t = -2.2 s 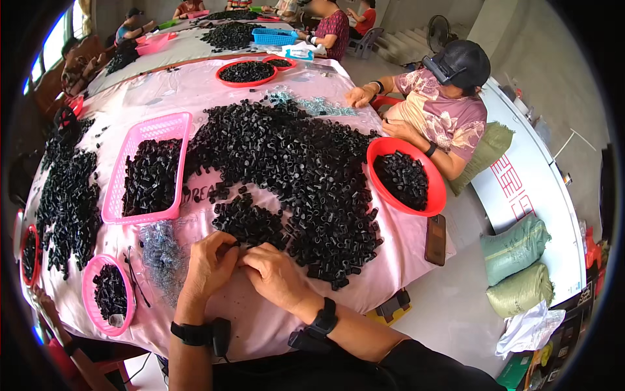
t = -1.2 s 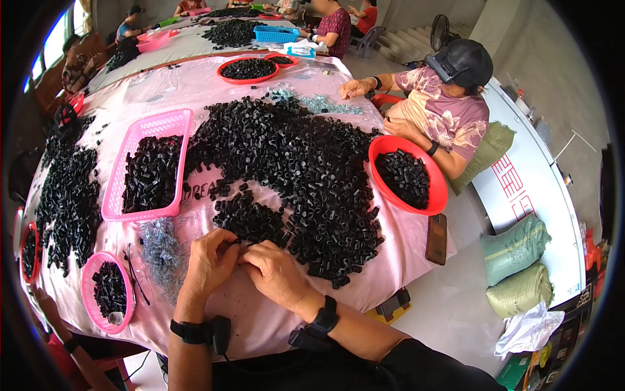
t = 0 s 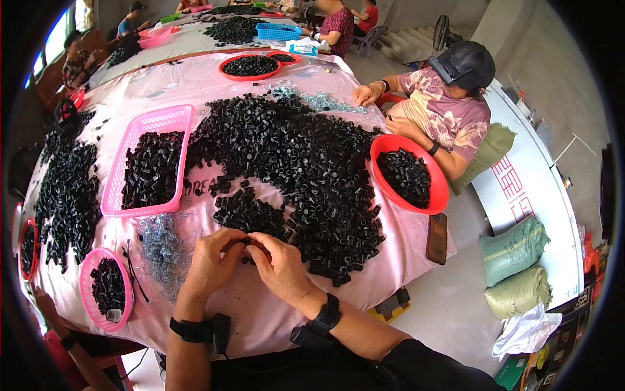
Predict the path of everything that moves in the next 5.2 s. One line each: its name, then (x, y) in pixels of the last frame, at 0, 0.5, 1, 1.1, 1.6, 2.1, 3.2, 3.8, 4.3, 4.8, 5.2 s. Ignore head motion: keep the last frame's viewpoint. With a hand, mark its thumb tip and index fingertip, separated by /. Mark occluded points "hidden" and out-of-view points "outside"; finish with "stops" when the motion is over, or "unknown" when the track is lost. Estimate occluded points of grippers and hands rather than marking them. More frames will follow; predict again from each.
left hand: (239, 245)/(243, 235) (241, 247)/(241, 236) (208, 225)/(209, 220) (205, 225)/(207, 222) (209, 234)/(209, 232) (208, 226)/(212, 221) (243, 238)/(246, 230) (244, 239)/(247, 230) (243, 241)/(247, 233) (243, 245)/(246, 237) (248, 246)/(248, 239)

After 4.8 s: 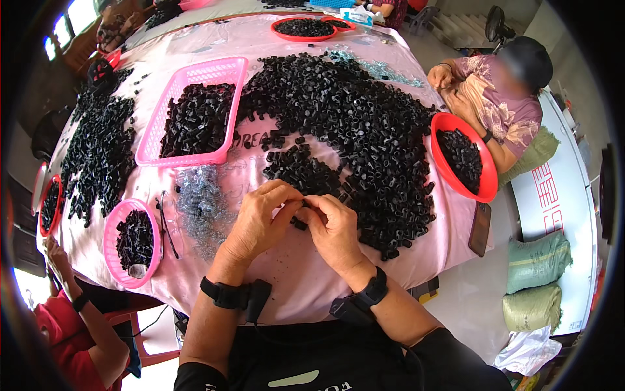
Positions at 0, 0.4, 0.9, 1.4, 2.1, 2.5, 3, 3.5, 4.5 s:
small black plastic clip piece: hidden hidden hidden hidden (290, 220) (282, 206) (293, 196) (301, 199) (300, 197)
left hand: (292, 204)/(297, 197) (297, 206)/(299, 199) (293, 207)/(293, 203) (296, 208)/(299, 199) (285, 225)/(294, 216) (281, 215)/(286, 202) (286, 202)/(291, 189) (292, 202)/(295, 193) (302, 218)/(302, 189)

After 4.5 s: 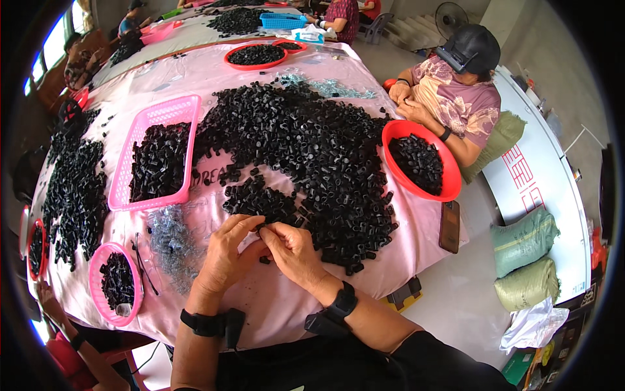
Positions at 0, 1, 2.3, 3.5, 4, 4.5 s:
small black plastic clip piece: (265, 260) (265, 260) (265, 260) hidden (267, 230) (265, 228)
left hand: (264, 245)/(260, 219) (265, 244)/(262, 218) (200, 195)/(168, 170) (240, 221)/(250, 207) (194, 211)/(195, 205) (214, 236)/(221, 229)
right hand: (262, 230)/(257, 233) (263, 230)/(263, 240) (281, 217)/(267, 220) (266, 244)/(264, 240) (272, 229)/(267, 221) (266, 234)/(265, 219)

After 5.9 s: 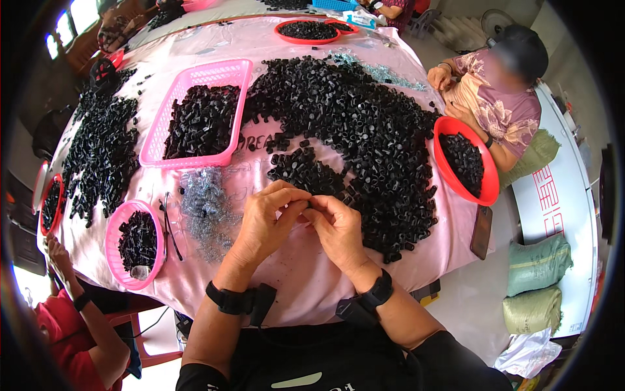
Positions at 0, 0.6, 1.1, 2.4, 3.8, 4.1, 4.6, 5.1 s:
small black plastic clip piece: (310, 202) (325, 193) (320, 193) (310, 202) (334, 193) (337, 192) (326, 197) (330, 194)
left hand: (300, 204)/(306, 195) (289, 198)/(296, 190) (296, 206)/(306, 188) (299, 206)/(305, 194) (283, 201)/(290, 191) (278, 195)/(283, 187) (271, 197)/(281, 188) (267, 192)/(277, 174)
right hand: (308, 210)/(306, 202) (320, 199)/(320, 187) (318, 200)/(316, 188) (309, 207)/(308, 201) (333, 194)/(326, 191) (336, 192)/(328, 189) (325, 198)/(319, 193) (328, 196)/(322, 192)

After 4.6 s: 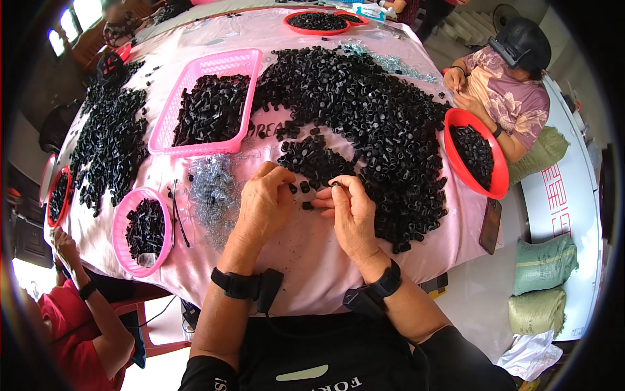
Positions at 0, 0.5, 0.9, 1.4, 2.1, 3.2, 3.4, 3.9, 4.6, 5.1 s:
small black plastic clip piece: (336, 185) (341, 182) (335, 184) (328, 186) (319, 188) (319, 190) (319, 190) (316, 192) hidden hidden
left hand: (282, 185)/(291, 176) (277, 179)/(288, 162) (279, 177)/(289, 167) (282, 180)/(286, 173) (308, 190)/(311, 183) (318, 209)/(319, 181) (319, 209)/(320, 182) (315, 202)/(318, 180) (291, 184)/(299, 177) (294, 190)/(299, 181)
right hand: (335, 186)/(330, 181) (338, 184)/(332, 179) (332, 187)/(327, 179) (328, 189)/(323, 181) (317, 196)/(311, 193) (319, 190)/(315, 199) (319, 191)/(318, 203) (342, 180)/(323, 191) (343, 180)/(334, 178) (324, 190)/(323, 185)

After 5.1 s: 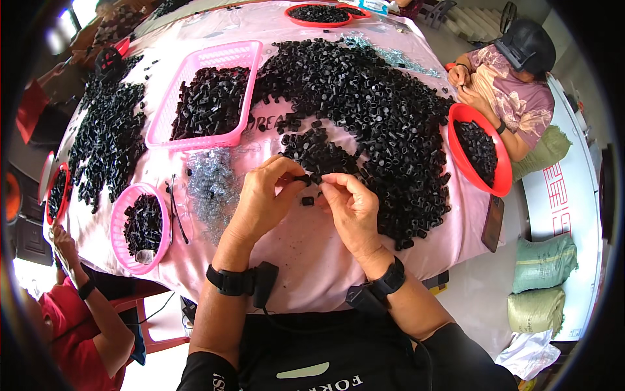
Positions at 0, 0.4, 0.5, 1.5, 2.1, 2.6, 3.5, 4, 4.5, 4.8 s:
small black plastic clip piece: (308, 200) (308, 200) (309, 199) (322, 186) (321, 185) stops
left hand: (294, 184)/(299, 176) (283, 168)/(288, 159) (285, 172)/(292, 158) (241, 161)/(235, 159) (243, 157)/(241, 161) (248, 152)/(254, 181) (269, 169)/(270, 168) (289, 180)/(298, 169) (282, 183)/(286, 178) (280, 186)/(286, 180)
right hand: (325, 185)/(324, 179) (320, 191)/(318, 190) (314, 200)/(312, 201) (315, 191)/(319, 189) (315, 190)/(318, 187) (316, 190)/(318, 187) (318, 189)/(321, 185) (320, 186)/(320, 180) stops

